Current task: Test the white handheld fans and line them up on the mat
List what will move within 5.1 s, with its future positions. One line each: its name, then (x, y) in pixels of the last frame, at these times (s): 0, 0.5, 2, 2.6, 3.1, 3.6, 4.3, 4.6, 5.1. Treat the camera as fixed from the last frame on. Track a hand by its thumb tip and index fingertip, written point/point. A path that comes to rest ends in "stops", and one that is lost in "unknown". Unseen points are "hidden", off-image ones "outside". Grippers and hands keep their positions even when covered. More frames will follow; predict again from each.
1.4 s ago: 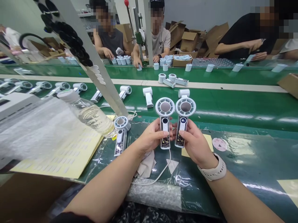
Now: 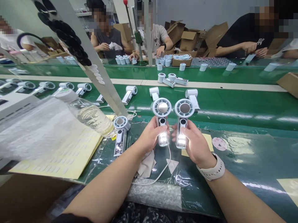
white handheld fan: (162, 121) (159, 121) (168, 124) (172, 121) (166, 146) (140, 139) (165, 131) (157, 128) (157, 129)
white handheld fan: (183, 122) (184, 122) (190, 125) (196, 121) (202, 139) (275, 146) outside outside outside
white handheld fan: (155, 94) (155, 94) (155, 94) (155, 94) (155, 94) (155, 94) (155, 94) (155, 94) (175, 99)
white handheld fan: (193, 98) (193, 98) (193, 98) (193, 98) (193, 98) (193, 98) (193, 98) (223, 94) (189, 96)
left hand: (169, 127)/(166, 121) (164, 118)/(159, 118) (168, 123)/(168, 117) (171, 130)/(168, 120) (172, 143)/(171, 135) (166, 134)/(156, 127) (174, 125)/(170, 125) (164, 116)/(163, 122) (157, 115)/(162, 122)
right hand: (179, 125)/(178, 123) (188, 118)/(179, 126) (197, 117)/(190, 113) (185, 128)/(189, 115) (191, 151)/(197, 131) (218, 145)/(215, 132) (292, 134)/(294, 121) (212, 108)/(213, 105) (182, 110)/(186, 109)

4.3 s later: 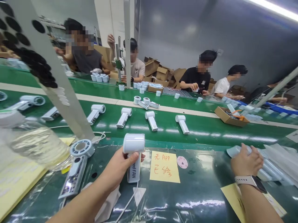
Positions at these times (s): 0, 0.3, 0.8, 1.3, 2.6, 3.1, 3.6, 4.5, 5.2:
white handheld fan: (134, 156) (126, 154) (127, 154) (130, 150) (133, 152) outside (113, 185) (106, 203) (109, 202)
white handheld fan: (238, 152) (247, 161) (247, 161) (247, 161) (247, 161) hidden hidden hidden hidden
white handheld fan: (151, 120) (151, 120) (146, 124) (118, 198) (148, 170) stops
white handheld fan: (182, 123) (180, 122) (159, 122) (134, 170) (160, 158) stops
left hand: (142, 150)/(140, 149) (133, 141)/(134, 146) (127, 140)/(133, 146) (128, 137)/(134, 144) (140, 155)/(140, 145) outside/(91, 212) (5, 209)/(19, 203) (96, 179)/(92, 184) (96, 181)/(95, 183)
right hand: (226, 149)/(225, 139) (179, 130)/(180, 128) (155, 132)/(159, 131) (143, 189)/(146, 179) outside outside (109, 191)/(109, 189) (98, 219)/(101, 208) (99, 218)/(104, 213)

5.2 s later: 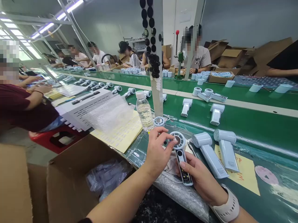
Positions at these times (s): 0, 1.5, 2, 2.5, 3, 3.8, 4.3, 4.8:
white handheld fan: (181, 156) (187, 155) (189, 154) (174, 151) (169, 162) (171, 181) (162, 193) (95, 169)
translucent plastic bag: hidden (109, 118) (115, 123) (146, 155) (155, 159) (164, 184) (166, 196) (92, 173)
left hand: (173, 139)/(173, 140) (110, 128)/(107, 130) (123, 123)/(118, 127) (167, 156)/(169, 155) (159, 147)/(163, 140) (166, 158)/(172, 146) (151, 162)/(149, 147) (94, 145)/(96, 141)
right hand: (178, 160)/(176, 161) (184, 157)/(180, 161) (184, 157)/(184, 154) (179, 167)/(173, 151) (174, 174)/(167, 159) outside/(166, 177) outside/(197, 200) (209, 191)/(183, 172)

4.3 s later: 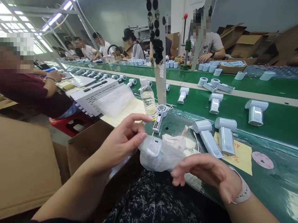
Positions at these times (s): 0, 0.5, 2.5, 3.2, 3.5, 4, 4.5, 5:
white handheld fan: (156, 154) (104, 143) hidden hidden hidden hidden hidden hidden
white handheld fan: (207, 138) (207, 138) (201, 129) (176, 120) stops
white handheld fan: (226, 135) (226, 135) (223, 124) (202, 113) (204, 112) (209, 110) stops
white handheld fan: (256, 111) (256, 111) hidden hidden (206, 100) (177, 77) (194, 95) (203, 103)
white handheld fan: (215, 102) (215, 102) (215, 102) (196, 100) (191, 100) (173, 90) (185, 102) (186, 110)
translucent plastic bag: (159, 156) (102, 146) hidden hidden hidden hidden hidden hidden
white charging cable: (163, 154) (163, 154) (163, 154) (163, 154) (163, 154) (175, 151) (191, 149) (196, 144)
left hand: (148, 132)/(148, 122) (102, 123)/(104, 120) (239, 169)/(248, 153) (211, 124)/(206, 127) (191, 94)/(203, 98) (149, 85)/(174, 89) (172, 89)/(189, 99) (181, 95)/(196, 108)
right hand: (232, 200)/(185, 161) (198, 158)/(177, 145) unknown

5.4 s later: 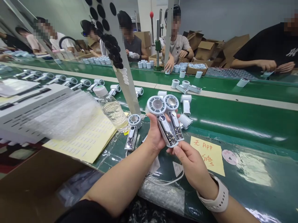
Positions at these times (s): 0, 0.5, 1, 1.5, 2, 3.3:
white handheld fan: (174, 116) (172, 115) (174, 115) (160, 107) (181, 122) (204, 170)
white handheld fan: (162, 120) (158, 118) (162, 119) (150, 113) (171, 124) (216, 159)
pale wiping cloth: (155, 165) (155, 165) (155, 165) (155, 165) (165, 161) (229, 155)
left hand: (147, 111)/(167, 122) (142, 108)/(164, 121) (145, 112)/(168, 124) (135, 106)/(157, 116) (152, 112)/(173, 128) (193, 137)/(197, 168)
right hand: (172, 146)/(170, 155) (179, 141)/(177, 152) (179, 141)/(177, 152) (176, 145)/(175, 149) (183, 141)/(177, 142) (212, 137)/(193, 129)

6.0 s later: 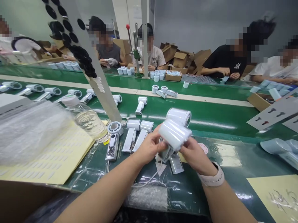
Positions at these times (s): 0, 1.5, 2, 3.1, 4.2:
white handheld fan: (179, 119) (160, 129) (163, 131) (165, 133) (171, 134)
white handheld fan: (173, 139) (182, 133) (182, 132) (184, 136) (191, 136)
left hand: (167, 140)/(168, 136) (168, 135)/(165, 127) (171, 136)/(167, 132) (163, 132)/(159, 130) (170, 138)/(169, 129)
right hand: (170, 144)/(168, 131) (178, 137)/(176, 138) (178, 135)/(175, 138) (189, 130)/(178, 132) (194, 128)/(188, 123)

